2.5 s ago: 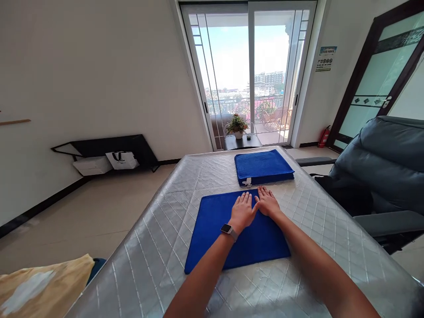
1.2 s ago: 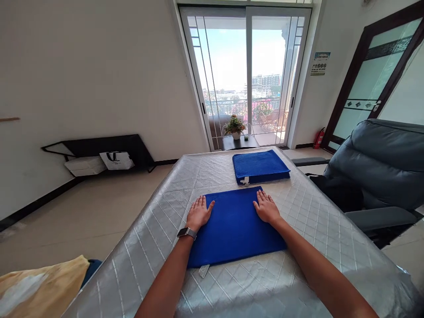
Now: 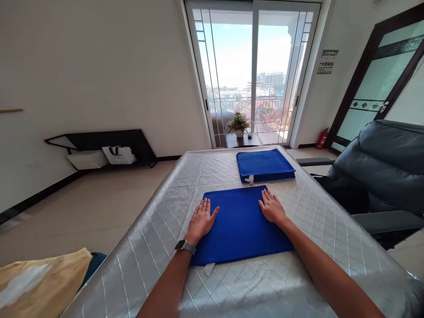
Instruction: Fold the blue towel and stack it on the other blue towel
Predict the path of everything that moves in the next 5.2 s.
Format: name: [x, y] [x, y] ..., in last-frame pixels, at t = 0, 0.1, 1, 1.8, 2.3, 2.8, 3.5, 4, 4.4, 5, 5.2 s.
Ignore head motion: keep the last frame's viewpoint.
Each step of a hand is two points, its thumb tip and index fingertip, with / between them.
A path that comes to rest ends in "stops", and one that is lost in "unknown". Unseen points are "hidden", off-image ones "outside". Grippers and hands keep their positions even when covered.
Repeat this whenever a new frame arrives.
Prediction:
blue towel: [240, 223] [240, 223] [240, 223] [240, 223] [240, 223] [240, 223] [240, 223] [239, 224] [237, 218] [270, 251] [286, 262]
left hand: [218, 209]/[208, 200] [218, 209]/[208, 200] [220, 207]/[210, 198] [227, 224]/[220, 210] [217, 228]/[209, 214] [272, 233]/[268, 216] [197, 270]/[204, 254] [197, 267]/[200, 262] [195, 263]/[198, 259] [157, 256]/[169, 236] [183, 232]/[197, 211]
right hand: [259, 201]/[263, 191] [259, 201]/[263, 191] [260, 211]/[263, 200] [260, 212]/[264, 200] [264, 232]/[268, 215] [267, 235]/[270, 219] [277, 245]/[271, 237] [289, 248]/[285, 250] [286, 226]/[281, 224] [391, 227]/[373, 203] unknown

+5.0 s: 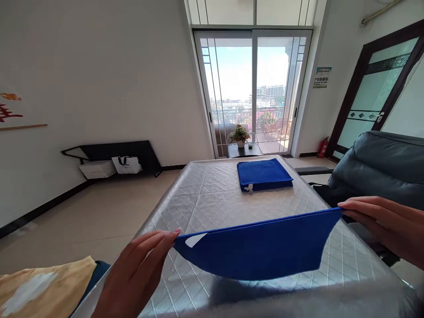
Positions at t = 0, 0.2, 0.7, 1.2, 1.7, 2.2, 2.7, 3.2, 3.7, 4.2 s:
blue towel: [258, 247] [273, 258] [264, 144] [263, 167] stops
left hand: [166, 249]/[178, 231] [188, 229]/[199, 212] [225, 121]/[227, 127] [244, 176]/[245, 176] [242, 182]/[244, 182] [243, 186]/[245, 184] [244, 187]/[246, 182] stops

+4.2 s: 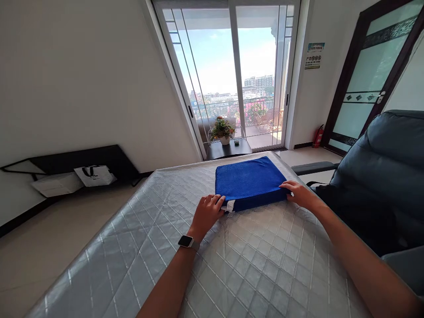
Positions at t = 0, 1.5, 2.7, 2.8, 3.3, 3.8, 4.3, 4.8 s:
blue towel: [250, 179] [252, 184] [253, 186] [254, 185] [257, 193] [260, 196] [252, 190] hidden
stack of blue towels: [254, 199] [258, 206] [259, 208] [261, 208] [272, 220] [284, 228] [275, 213] hidden
left hand: [221, 208]/[227, 200] [227, 223]/[230, 212] [226, 207]/[217, 206] [227, 208]/[217, 203] [228, 217]/[220, 223] [226, 219]/[219, 214] [208, 228]/[204, 205] [156, 245]/[147, 230]
right hand: [289, 195]/[278, 188] [294, 201]/[286, 189] [291, 191]/[289, 188] [291, 191]/[289, 188] [297, 196]/[289, 189] [301, 196]/[295, 197] [296, 201]/[284, 178] [305, 202]/[294, 180]

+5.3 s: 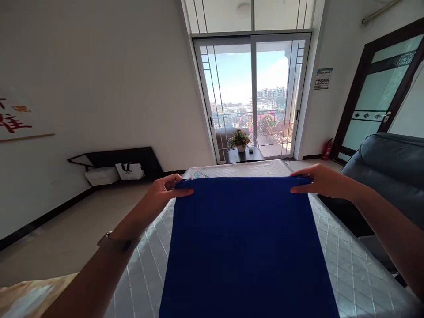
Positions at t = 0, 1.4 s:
stack of blue towels: [245, 246] [190, 261]
left hand: [196, 188]/[185, 188] [132, 207]/[127, 204]
right hand: [292, 189]/[288, 180] [246, 194]/[240, 185]

